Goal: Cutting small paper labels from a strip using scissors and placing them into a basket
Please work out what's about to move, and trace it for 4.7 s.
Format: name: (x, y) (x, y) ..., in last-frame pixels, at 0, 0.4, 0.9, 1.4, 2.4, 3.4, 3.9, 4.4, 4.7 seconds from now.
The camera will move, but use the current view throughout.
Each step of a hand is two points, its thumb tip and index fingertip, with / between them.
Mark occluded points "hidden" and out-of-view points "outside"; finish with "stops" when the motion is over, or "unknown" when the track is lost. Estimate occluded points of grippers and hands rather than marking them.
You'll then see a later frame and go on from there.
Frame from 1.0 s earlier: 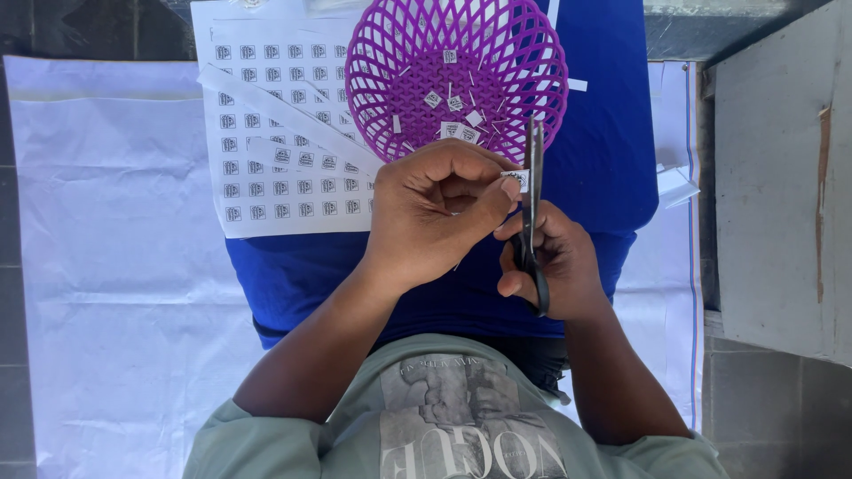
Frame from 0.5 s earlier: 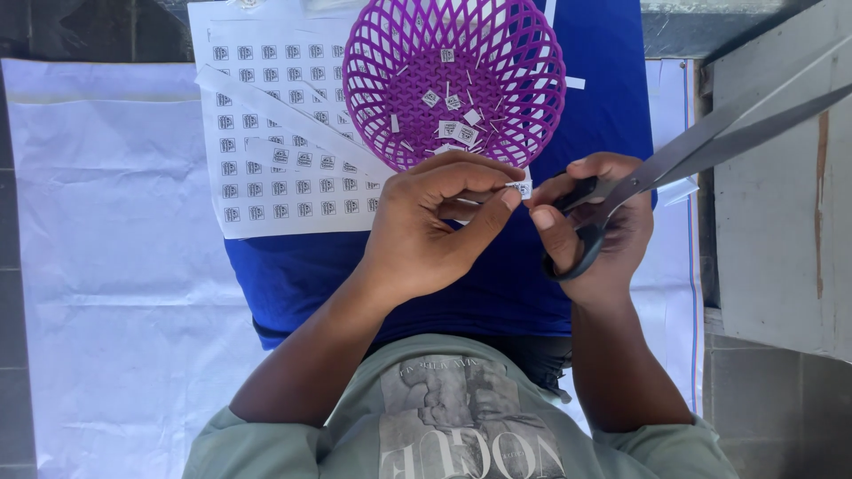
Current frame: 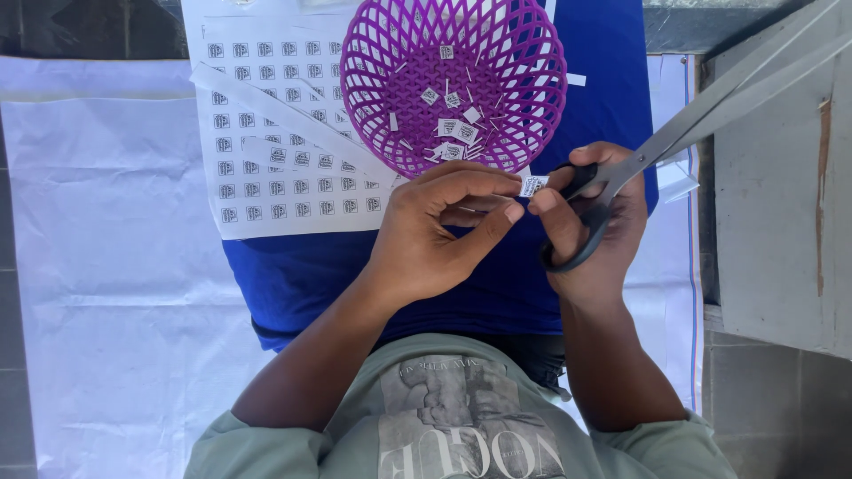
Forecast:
black-handled scissors: (639, 160) (620, 162) (603, 182) (543, 222) (524, 245) (531, 247) stops
small printed paper label: (532, 185) (524, 186) (520, 196) (505, 188) (511, 205) (524, 210) stops
left hand: (513, 204)/(518, 187) (509, 196)/(511, 185) (511, 195)/(512, 190) (492, 187)/(493, 186) (507, 207)/(495, 208) (517, 211)/(506, 207) stops
right hand: (541, 184)/(579, 159) (522, 195)/(557, 165) (512, 203)/(552, 178) (500, 284)/(504, 224) (505, 325)/(494, 231) (509, 327)/(502, 219) (516, 334)/(514, 210) (514, 335)/(505, 217) (519, 338)/(499, 229)

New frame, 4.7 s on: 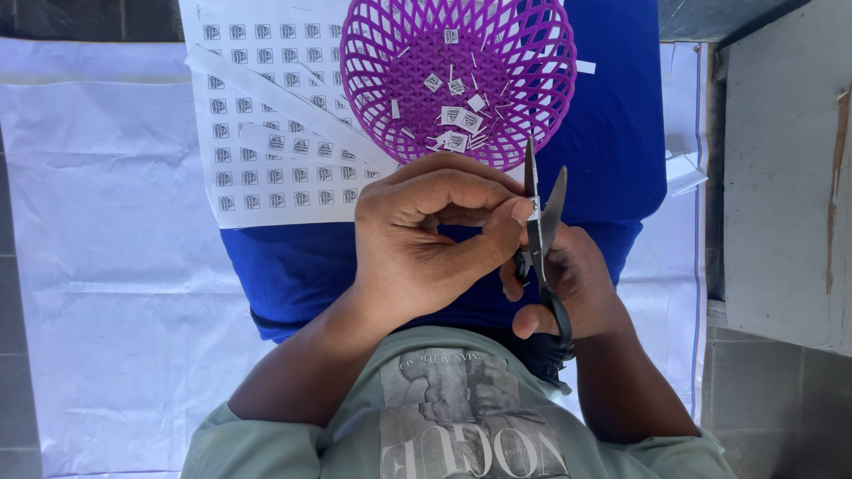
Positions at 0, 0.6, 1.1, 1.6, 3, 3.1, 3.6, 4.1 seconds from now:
right hand: (522, 334)/(504, 222) (522, 333)/(520, 203) (523, 334)/(521, 206) (525, 335)/(511, 213) stops

